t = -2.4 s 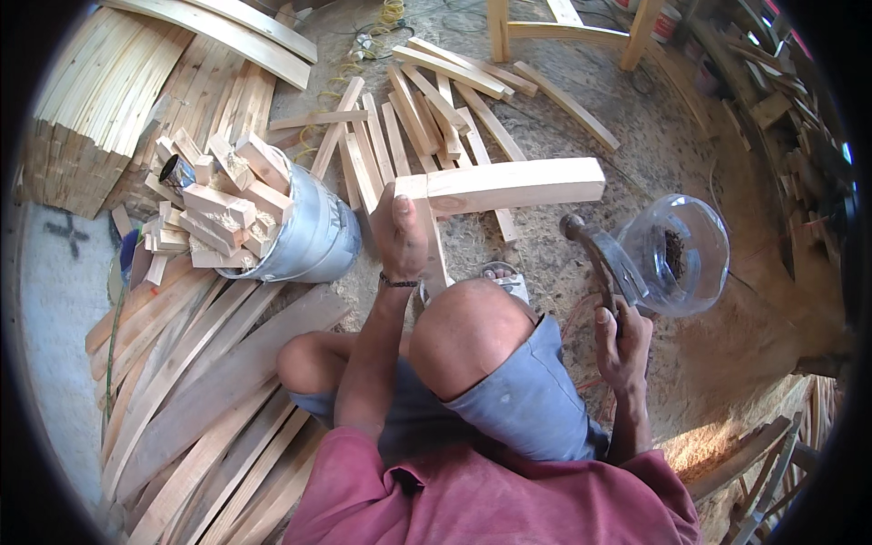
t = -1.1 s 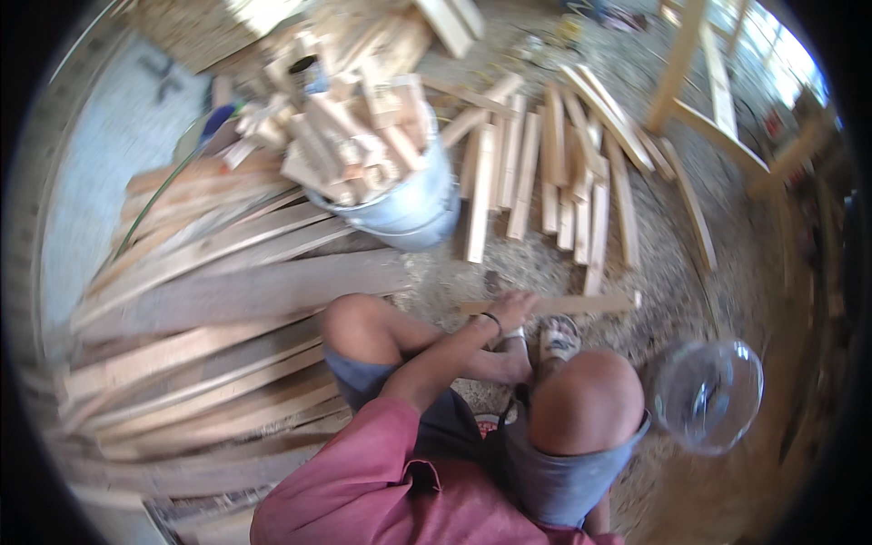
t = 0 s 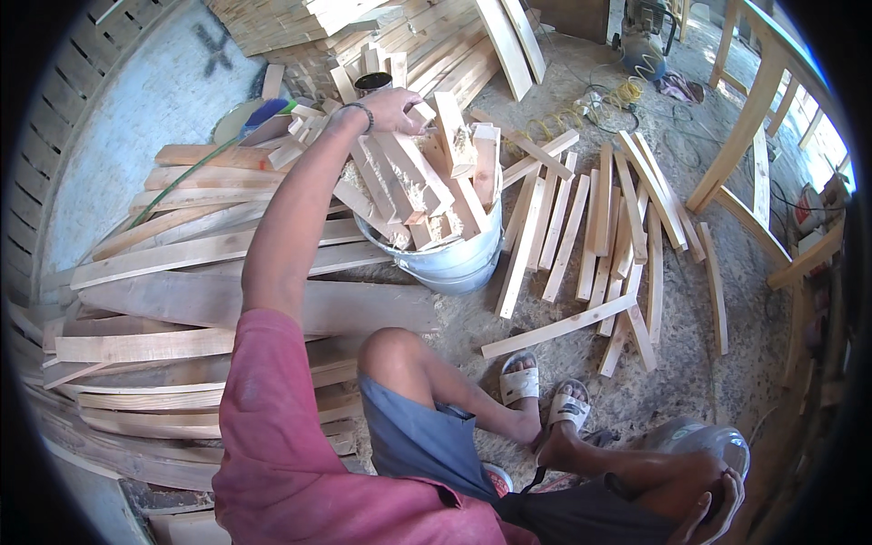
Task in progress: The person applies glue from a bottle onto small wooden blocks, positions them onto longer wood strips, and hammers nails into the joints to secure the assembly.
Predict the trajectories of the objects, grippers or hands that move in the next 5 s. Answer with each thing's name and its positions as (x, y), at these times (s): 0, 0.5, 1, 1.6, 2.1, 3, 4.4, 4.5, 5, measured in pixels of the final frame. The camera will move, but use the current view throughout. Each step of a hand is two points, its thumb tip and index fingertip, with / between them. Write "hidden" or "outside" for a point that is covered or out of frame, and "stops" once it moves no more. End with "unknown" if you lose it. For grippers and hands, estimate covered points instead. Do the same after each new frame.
short wooden block: (345, 86) (345, 86) (340, 102) (298, 110) (340, 352) (640, 423) (633, 440) (627, 426) (622, 402)
left hand: (419, 136)/(418, 108) (348, 127)/(343, 114) (338, 127)/(335, 107) (271, 64)/(264, 44) (295, 114)/(320, 71) (662, 336)/(631, 221) (657, 382)/(664, 378) (655, 355)/(661, 359) (644, 316)/(643, 320)
right hand: (710, 486)/(729, 471) (719, 483)/(735, 469) (716, 481)/(734, 466) (719, 483)/(741, 465) (651, 457)/(676, 402) (585, 464)/(600, 435) (763, 446)/(759, 443) (736, 462)/(738, 460) (684, 472)/(685, 468)

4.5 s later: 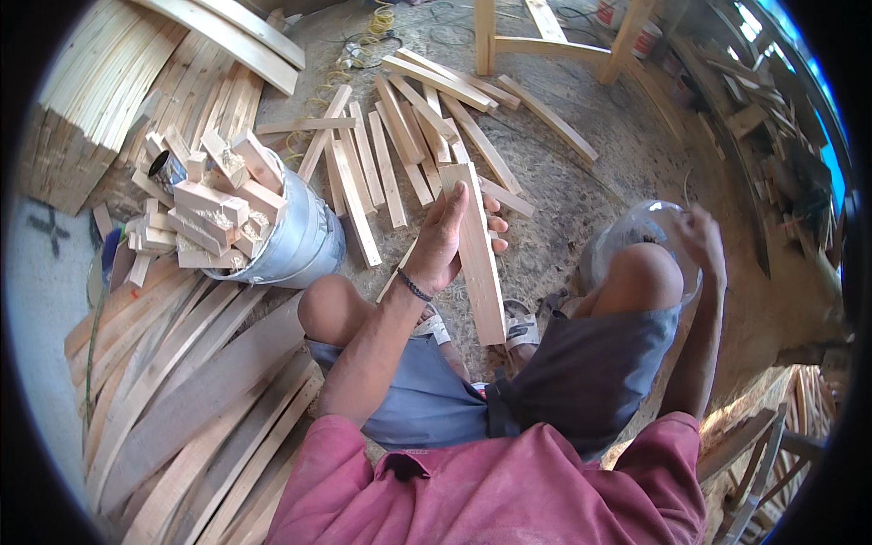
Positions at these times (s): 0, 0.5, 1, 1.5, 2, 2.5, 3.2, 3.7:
short wooden block: (476, 253) (454, 237) (423, 223) (606, 295) (656, 384) (452, 252) (511, 279) (525, 275)
white glue bottle: hidden hidden (627, 333) (627, 333) (617, 328) (714, 351) (716, 146) (678, 184)
left hand: (464, 185)/(489, 187) (432, 164)/(449, 171) (385, 183)/(419, 159) (564, 233)/(656, 230) (553, 387)/(708, 264) (409, 185)/(456, 177) (534, 233)/(541, 232) (552, 233)/(554, 234)
right hand: (677, 224)/(680, 223) (645, 271)/(645, 267) (646, 252)/(645, 243) (697, 279)/(691, 272) (600, 335)/(615, 338) (723, 356)/(714, 335) (731, 129)/(696, 109) (709, 174)/(662, 143)

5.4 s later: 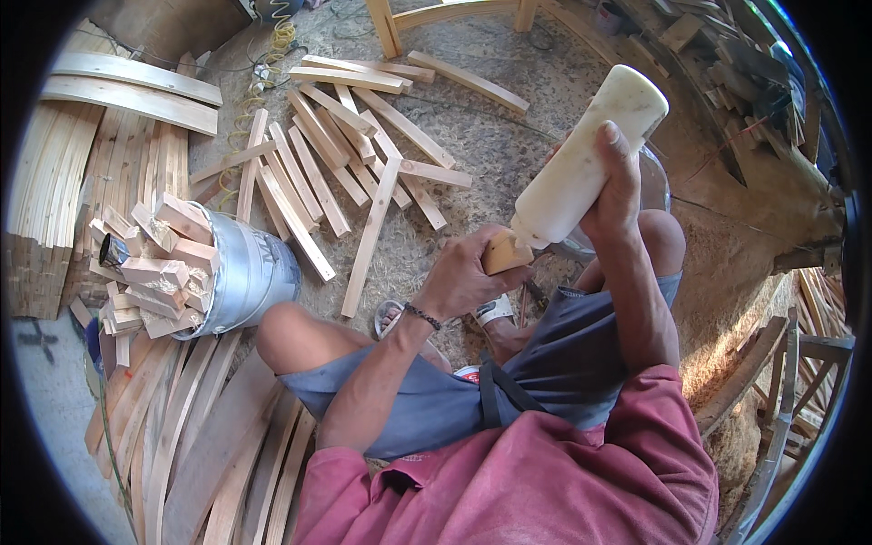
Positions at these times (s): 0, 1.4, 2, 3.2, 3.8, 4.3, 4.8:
long wood strip with attached block (L-shaped assembly): (372, 234) (372, 234) (372, 234) (372, 234) (375, 225) (369, 226) (366, 157)
short wooden block: (504, 253) (501, 253) (433, 240) (491, 243) (526, 207) (525, 224) (459, 272)
white glue bottle: (589, 161) (580, 157) (712, 257) hidden hidden hidden hidden
left hand: (528, 276)/(512, 238) (525, 277)/(508, 241) (460, 251)/(453, 240) (429, 249)/(409, 206) (364, 299)/(354, 284) (358, 264)/(356, 277) (356, 258)/(372, 259)
right hand: (601, 126)/(581, 116) (608, 123)/(587, 107) (735, 241)/(731, 236) (474, 269)/(473, 236) (508, 198)/(511, 183) (520, 187)/(511, 178) (462, 276)/(449, 248)

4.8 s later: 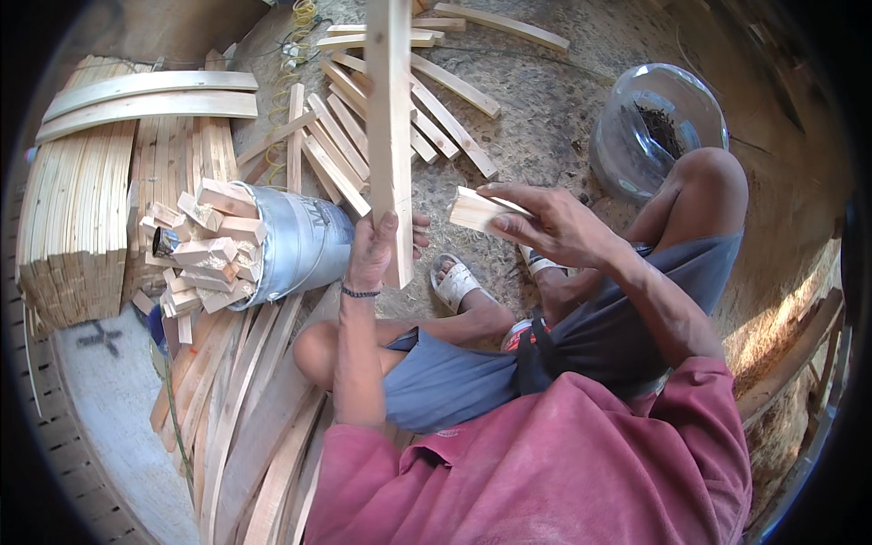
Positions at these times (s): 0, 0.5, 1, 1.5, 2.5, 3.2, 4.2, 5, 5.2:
long wood strip with attached block (L-shaped assembly): (390, 109) (434, 108) (430, 111) (445, 116) (442, 117) (445, 122) (453, 91) (478, 157) (474, 160)
short wooden block: (497, 218) (506, 227) (507, 227) (510, 229) (510, 230) (511, 229) (412, 194) (448, 209) (445, 212)
left hand: (389, 212)/(412, 211) (430, 227)/(428, 201) (444, 242)/(433, 205) (450, 241)/(437, 205) (449, 236)/(437, 207) (451, 231)/(441, 208) (385, 215)/(360, 176) (428, 222)/(414, 195) (426, 221)/(414, 195)
right hand: (499, 222)/(486, 193) (495, 237)/(481, 206) (494, 236)/(480, 203) (497, 238)/(480, 206) (498, 239)/(479, 209) (498, 239)/(481, 211) (414, 211)/(406, 180) (441, 217)/(433, 195) (438, 217)/(431, 197)

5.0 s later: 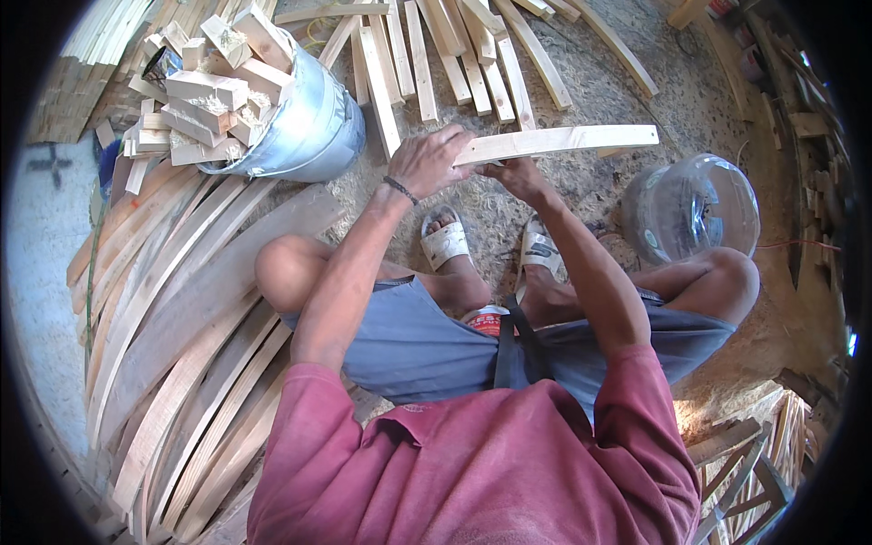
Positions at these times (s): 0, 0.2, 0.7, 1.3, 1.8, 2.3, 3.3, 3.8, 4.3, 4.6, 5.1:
long wood strip with attached block (L-shaped assembly): (552, 139) (545, 139) (553, 150) (552, 152) (547, 146) (549, 149) (524, 152) (565, 146) (558, 147) (556, 147) (548, 145)
small dark nail: hidden hidden hidden hidden hidden (711, 226) (555, 150) (471, 148) stops
left hand: (469, 170)/(468, 138) (466, 168)/(466, 137) (471, 171)/(475, 141) (462, 178)/(466, 148) (453, 174)/(461, 146) (456, 177)/(464, 149) (463, 180)/(464, 152) (466, 179)/(464, 151) (471, 179)/(462, 153) (472, 179)/(460, 157) (466, 173)/(469, 146)
right hand: (477, 172)/(478, 147) (474, 170)/(474, 148) (491, 189)/(494, 165) (715, 206)/(718, 213) (707, 211)/(703, 207) (728, 233)/(722, 232) (569, 141)/(558, 77) (481, 149)/(481, 123) (470, 158)/(475, 139) (471, 160)/(477, 151) (484, 196)/(500, 191)

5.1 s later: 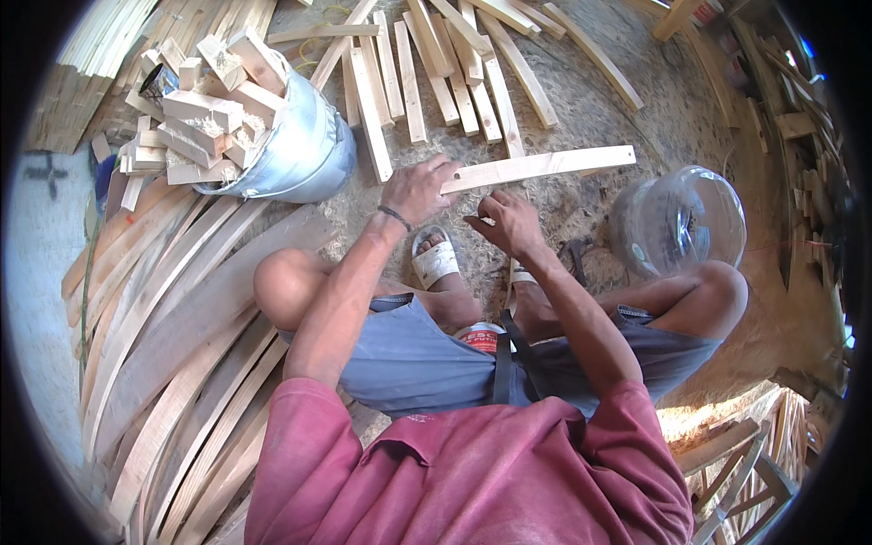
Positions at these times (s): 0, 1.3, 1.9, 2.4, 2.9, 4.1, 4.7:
long wood strip with attached block (L-shaped assembly): (534, 165) (536, 163) (533, 145) (454, 20) outside (446, 52) (541, 163)
short wooden block: hidden hidden (460, 187) (476, 178) (497, 190) (482, 170) (476, 193)
left hand: (454, 194)/(457, 167) (453, 196)/(456, 166) (445, 181)/(443, 152) (403, 140)/(390, 108) (395, 144)/(384, 99) (415, 163)/(398, 107) (450, 199)/(453, 164)
right hand: (472, 216)/(488, 211) (475, 217)/(488, 190) (453, 190)/(457, 165) (447, 173)/(468, 154) (466, 184)/(489, 167) (465, 193)/(481, 155) (459, 203)/(461, 169)

